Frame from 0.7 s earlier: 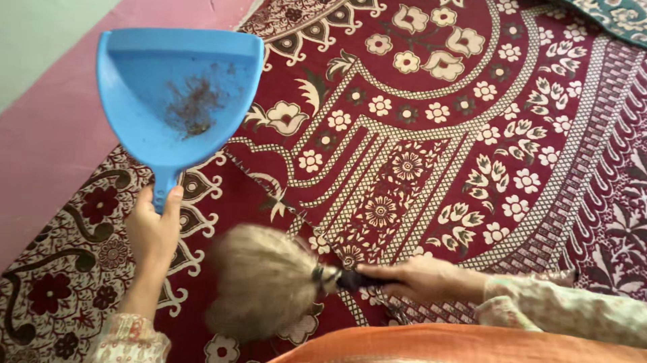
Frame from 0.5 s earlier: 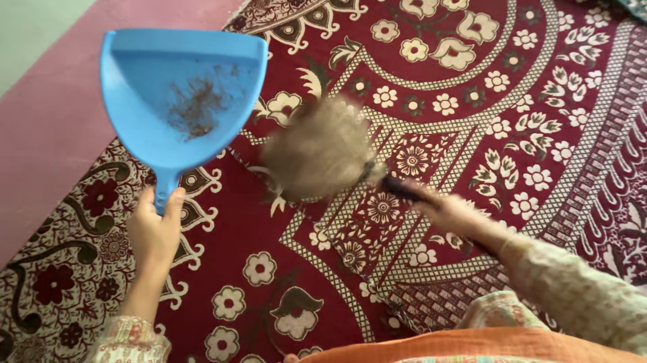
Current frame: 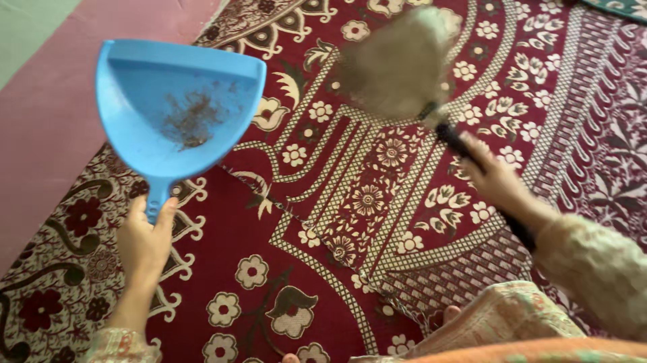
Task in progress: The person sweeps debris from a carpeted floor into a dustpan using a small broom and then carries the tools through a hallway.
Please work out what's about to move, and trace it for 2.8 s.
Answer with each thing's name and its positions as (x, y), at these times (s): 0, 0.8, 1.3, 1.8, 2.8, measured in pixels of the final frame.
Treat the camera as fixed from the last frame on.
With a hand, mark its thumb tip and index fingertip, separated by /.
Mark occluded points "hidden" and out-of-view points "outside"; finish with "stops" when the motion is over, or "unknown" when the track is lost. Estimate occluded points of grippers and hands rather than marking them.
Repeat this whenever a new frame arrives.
blue plastic dustpan: (179, 109) (199, 121) (104, 106) (166, 145) (283, 164)
small broom with black handle: (420, 99) (450, 119) (285, 178) (316, 146) (397, 108)
left hand: (174, 201)/(162, 207) (188, 201)/(176, 211) (133, 204)/(124, 213) (158, 228)/(150, 240) (243, 222)/(231, 209)
right hand: (463, 170)/(460, 143) (508, 178)/(504, 162) (351, 226)/(349, 219) (355, 184)/(350, 161) (432, 164)/(427, 127)

